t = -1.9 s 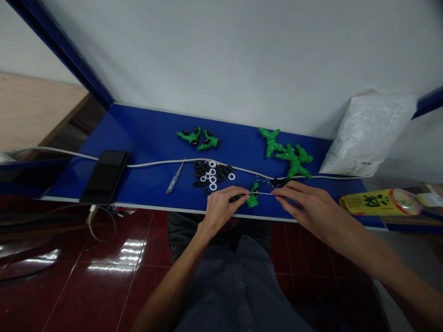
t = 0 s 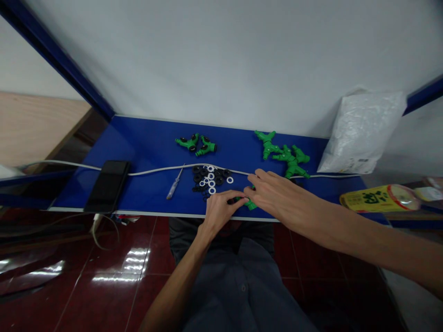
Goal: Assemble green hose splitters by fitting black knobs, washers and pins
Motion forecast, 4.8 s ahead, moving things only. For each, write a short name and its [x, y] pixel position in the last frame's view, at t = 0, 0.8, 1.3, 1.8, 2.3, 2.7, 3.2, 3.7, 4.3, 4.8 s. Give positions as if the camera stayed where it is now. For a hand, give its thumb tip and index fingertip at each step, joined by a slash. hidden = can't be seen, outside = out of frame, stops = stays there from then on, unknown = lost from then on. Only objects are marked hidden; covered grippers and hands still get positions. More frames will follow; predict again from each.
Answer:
right hand: [268, 200]/[246, 196] [256, 202]/[236, 193] [258, 194]/[246, 193] [257, 193]/[250, 191] [257, 191]/[252, 191] [257, 186]/[252, 187] [260, 185]/[247, 183] [258, 191]/[240, 184] [254, 186]/[249, 185] [255, 185]/[252, 187]

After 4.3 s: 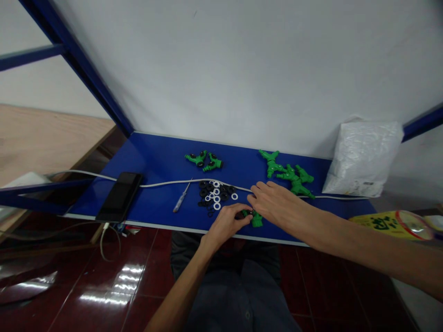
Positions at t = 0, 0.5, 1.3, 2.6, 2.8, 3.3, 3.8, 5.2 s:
red and clear handled screwdriver: hidden hidden hidden hidden hidden hidden [276, 203] [279, 213]
left hand: [251, 218]/[255, 211] [252, 217]/[255, 212] [251, 218]/[255, 210] [251, 218]/[255, 211] [251, 218]/[255, 211] [252, 218]/[255, 211] [253, 217]/[256, 212] [215, 204]/[214, 202]
right hand: [259, 204]/[254, 203] [260, 203]/[257, 205] [263, 201]/[260, 204] [265, 206]/[259, 209] [268, 208]/[259, 210] [264, 208]/[258, 212] [268, 201]/[277, 208] [252, 223]/[262, 206]

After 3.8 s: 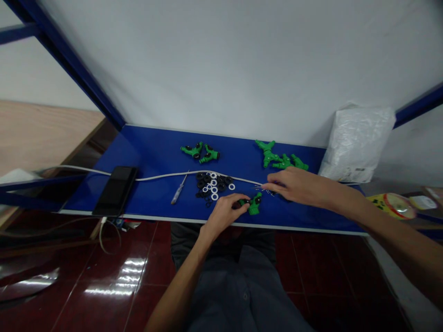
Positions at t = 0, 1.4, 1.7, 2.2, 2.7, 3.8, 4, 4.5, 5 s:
green Y hose splitter with black knobs: [252, 204] [253, 204] [248, 205] [247, 200] [241, 204] [249, 213] [248, 212] [246, 212] [243, 206]
red and clear handled screwdriver: [271, 191] [274, 201] stops
black rubber O-ring: hidden hidden [208, 196] [209, 188] [236, 195] hidden hidden hidden hidden
left hand: [250, 205]/[252, 201] [212, 195]/[211, 193] [206, 196]/[208, 193] [210, 190]/[209, 189] [236, 196]/[235, 193] [246, 204]/[246, 204] [246, 204]/[247, 204] [245, 204]/[244, 206] [226, 205]/[225, 208]
right hand: [264, 189]/[273, 195] [249, 211]/[258, 195] [243, 208]/[246, 200] [242, 205]/[244, 197] [235, 205]/[233, 196] [251, 204]/[242, 214] [250, 204]/[243, 214] [249, 208]/[240, 215] [245, 208]/[237, 210]

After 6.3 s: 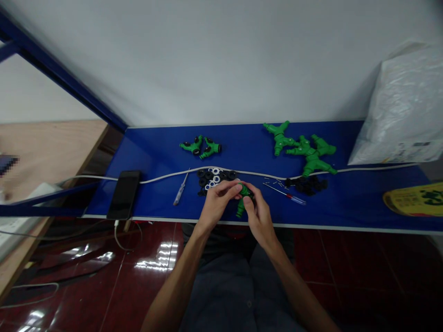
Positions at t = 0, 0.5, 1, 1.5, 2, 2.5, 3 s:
green Y hose splitter with black knobs: [243, 199] [245, 207] [247, 205] [244, 198] [217, 196] [228, 203] [239, 216]
white washer: [237, 182] [237, 182] [237, 182] [237, 182] [235, 182] [237, 196] [246, 208]
left hand: [242, 187]/[244, 182] [247, 192]/[247, 189] [245, 189]/[246, 195] [248, 200]/[247, 187] [212, 194]/[216, 190] [222, 196]/[229, 200] [235, 210]/[242, 214]
right hand: [243, 196]/[242, 184] [249, 190]/[240, 192] [251, 191]/[242, 196] [255, 191]/[245, 188] [236, 186]/[232, 183] [247, 203]/[237, 197] [254, 224]/[242, 217]

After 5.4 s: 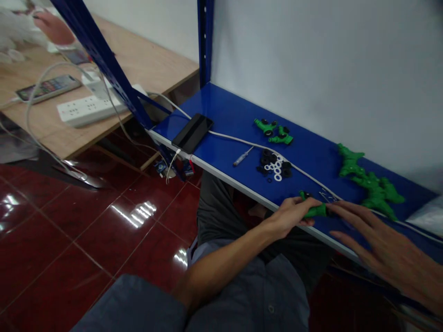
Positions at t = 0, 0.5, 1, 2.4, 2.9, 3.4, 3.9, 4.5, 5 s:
green Y hose splitter with black knobs: [315, 208] [315, 207] [300, 204] [259, 172] [277, 180] [303, 183] [299, 186] [307, 159] [300, 146]
white washer: hidden hidden hidden [284, 160] [298, 176] [313, 192] hidden hidden hidden
left hand: [322, 203]/[317, 208] [327, 207]/[320, 209] [317, 202]/[310, 206] [263, 163]/[264, 167] [287, 170]/[283, 181] [306, 183]/[297, 178] [299, 195]/[296, 174] [315, 168]/[319, 152] [328, 196]/[339, 190]

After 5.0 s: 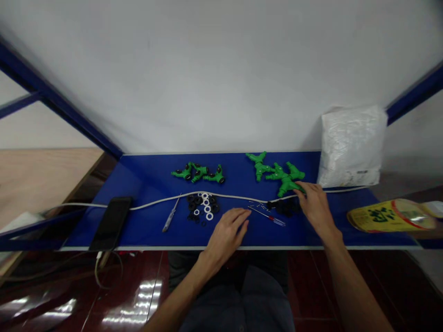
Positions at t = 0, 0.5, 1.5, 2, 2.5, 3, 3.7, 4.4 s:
green Y hose splitter: [288, 183] [233, 222] [231, 222] [231, 224] [237, 225] [235, 226] [232, 232] [233, 228]
black knob: hidden hidden [265, 206] [251, 217] [256, 226] [240, 220] stops
left hand: [243, 219]/[250, 207] [227, 227]/[230, 213] [228, 224]/[229, 213] [236, 231]/[227, 210] [242, 235]/[238, 218] stops
right hand: [295, 190]/[292, 184] [241, 226]/[235, 227] [263, 206]/[261, 201] [253, 217]/[251, 212] [257, 230]/[253, 220] [244, 225]/[237, 221] [249, 232]/[230, 228] [244, 220]/[237, 216]

